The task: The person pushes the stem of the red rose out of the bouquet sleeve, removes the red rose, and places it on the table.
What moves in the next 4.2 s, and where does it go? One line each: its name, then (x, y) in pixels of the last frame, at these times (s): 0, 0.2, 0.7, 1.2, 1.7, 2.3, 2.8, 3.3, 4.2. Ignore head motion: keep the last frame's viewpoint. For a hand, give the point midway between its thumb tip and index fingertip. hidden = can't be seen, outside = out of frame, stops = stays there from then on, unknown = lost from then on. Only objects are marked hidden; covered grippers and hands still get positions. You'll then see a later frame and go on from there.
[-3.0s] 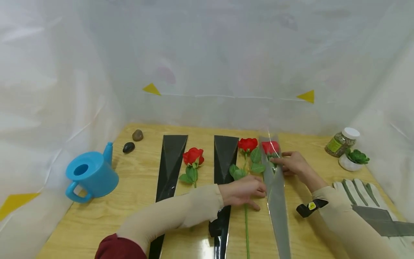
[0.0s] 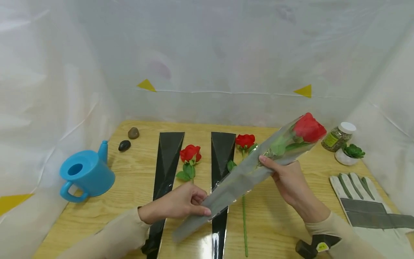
grey translucent bouquet sleeve: (246, 175) (247, 175) (243, 174) (247, 167) (248, 170) (240, 174) stops
red rose with stem: (278, 150) (278, 149) (274, 147) (282, 142) (288, 142) (272, 146) (273, 147) (272, 149) (287, 144)
left hand: (213, 213) (213, 215) (217, 212) (219, 208) (203, 209) (218, 204) (214, 203) (215, 205) (210, 206)
right hand: (267, 151) (266, 151) (256, 157) (258, 156) (265, 150) (261, 148) (267, 142) (255, 152) (265, 151)

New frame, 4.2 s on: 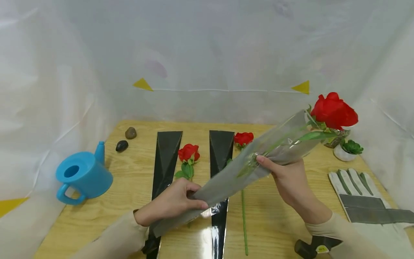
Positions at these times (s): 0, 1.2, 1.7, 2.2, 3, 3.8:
grey translucent bouquet sleeve: (237, 174) (235, 178) (234, 175) (228, 187) (225, 195) (227, 199)
red rose with stem: (286, 142) (283, 134) (293, 128) (271, 132) (271, 136) (282, 140)
left hand: (209, 206) (212, 202) (202, 208) (222, 201) (223, 210) (223, 212)
right hand: (263, 150) (251, 157) (264, 150) (245, 163) (275, 140) (287, 136)

